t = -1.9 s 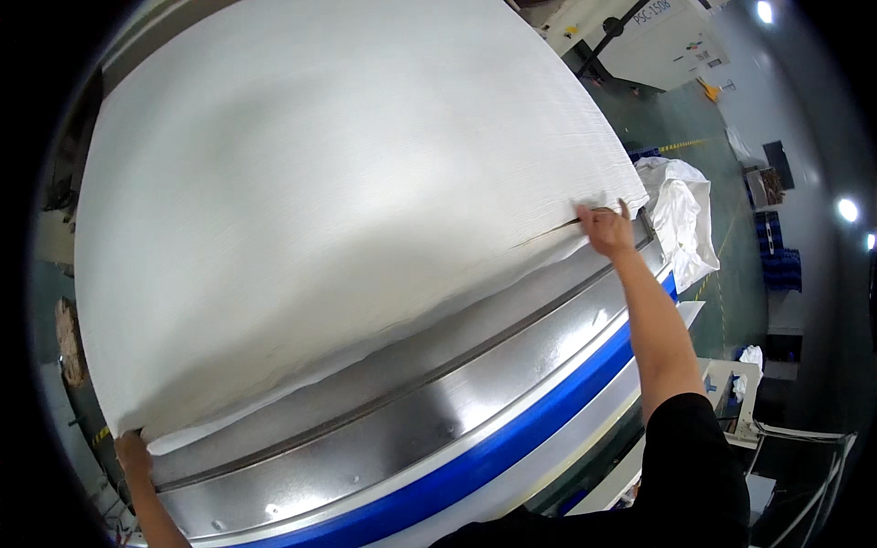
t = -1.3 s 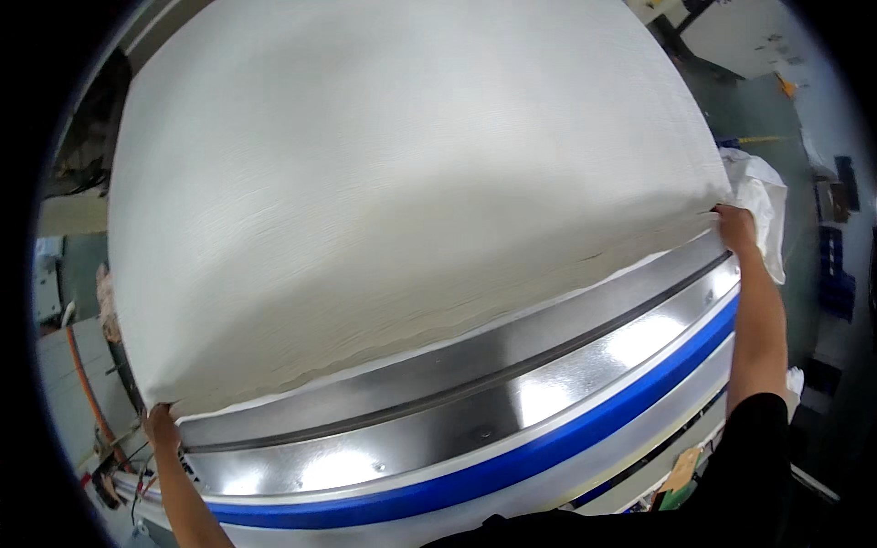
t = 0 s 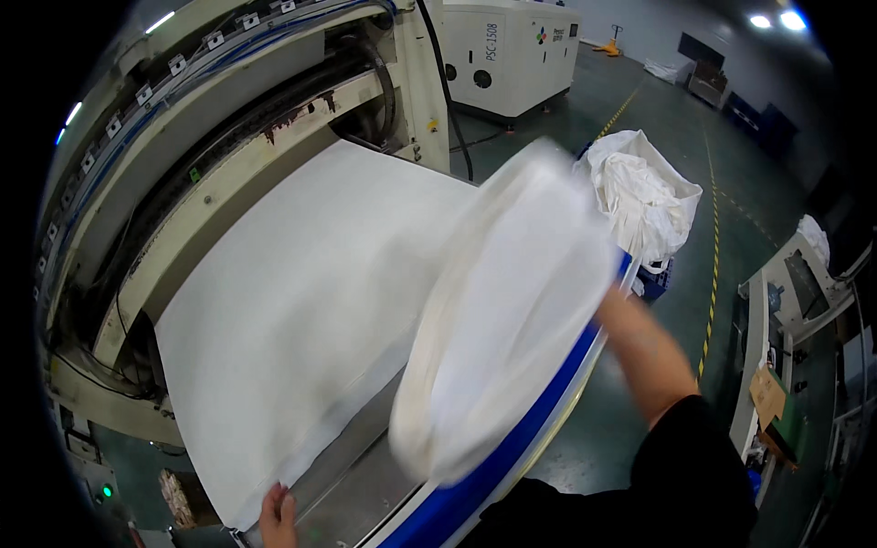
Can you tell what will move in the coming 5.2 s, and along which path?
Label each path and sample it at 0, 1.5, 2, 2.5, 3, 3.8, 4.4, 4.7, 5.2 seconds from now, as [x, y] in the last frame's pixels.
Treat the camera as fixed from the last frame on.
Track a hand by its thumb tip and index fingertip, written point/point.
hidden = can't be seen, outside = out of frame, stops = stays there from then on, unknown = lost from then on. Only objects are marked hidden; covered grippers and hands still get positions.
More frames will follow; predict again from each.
left hand: [287, 505]/[274, 486] [311, 522]/[298, 517] [307, 523]/[292, 517] [272, 511]/[253, 500] [276, 518]/[261, 509] stops
right hand: [557, 207]/[541, 199] [264, 489]/[267, 486] [252, 487]/[257, 485] [252, 485]/[256, 482] [251, 483]/[255, 481] [259, 495]/[264, 494] [259, 489]/[264, 487] [259, 485]/[262, 483] [268, 489]/[269, 487]

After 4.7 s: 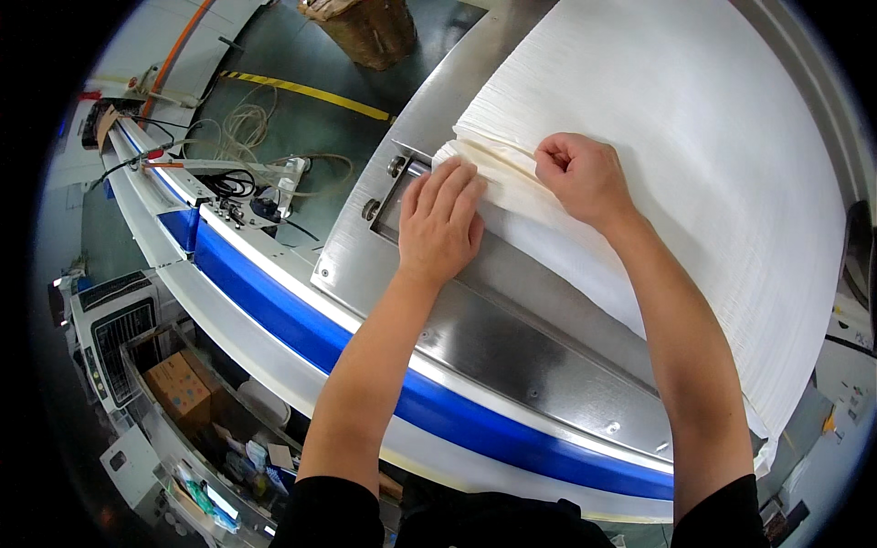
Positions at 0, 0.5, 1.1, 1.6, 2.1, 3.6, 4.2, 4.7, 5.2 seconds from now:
bunch of white fabric strips: [575, 247] [575, 250] [571, 261] [658, 352] [666, 374] [583, 416] [669, 469] [753, 506] hidden
left hand: [468, 209]/[480, 183] [469, 211]/[483, 180] [435, 205]/[460, 177] [388, 156]/[397, 142] [344, 132]/[339, 130] [524, 471]/[537, 431] [736, 531]/[751, 517] [718, 417]/[719, 395] [514, 310]/[514, 291]
right hand: [543, 158]/[545, 158] [539, 177]/[538, 174] [640, 286]/[641, 289] [753, 401]/[743, 407] [752, 442]/[753, 434] [732, 497]/[735, 485] [682, 526]/[707, 488] [753, 544]/[758, 535] [690, 372]/[686, 367]

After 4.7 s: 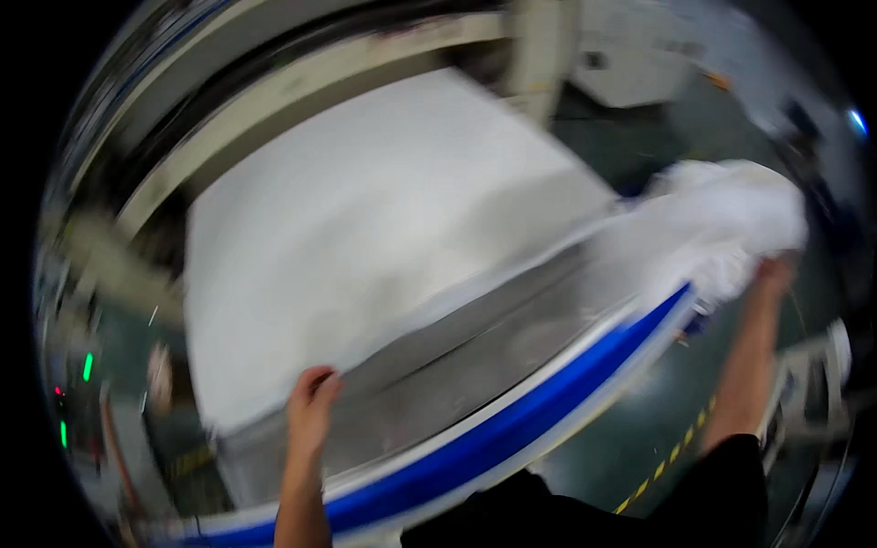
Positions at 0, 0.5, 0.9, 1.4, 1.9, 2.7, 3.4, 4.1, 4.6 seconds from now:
bunch of white fabric strips: hidden [296, 388] [296, 388] [296, 388] [286, 392] [291, 405] [289, 399] [335, 389] [428, 344]
left hand: [327, 380]/[326, 370] [289, 449]/[281, 442] [275, 439]/[262, 430] [274, 439]/[261, 430] [235, 418]/[219, 404] [240, 435]/[228, 422] [235, 423]/[220, 410] [231, 441]/[229, 419] [214, 437]/[216, 434]
right hand: [744, 232]/[735, 223] [392, 357]/[396, 356] [229, 394]/[233, 391] [222, 395]/[226, 392] [223, 392]/[227, 389] [223, 389]/[226, 386] [227, 394]/[229, 391] [326, 366]/[344, 367] [529, 250]/[544, 260]

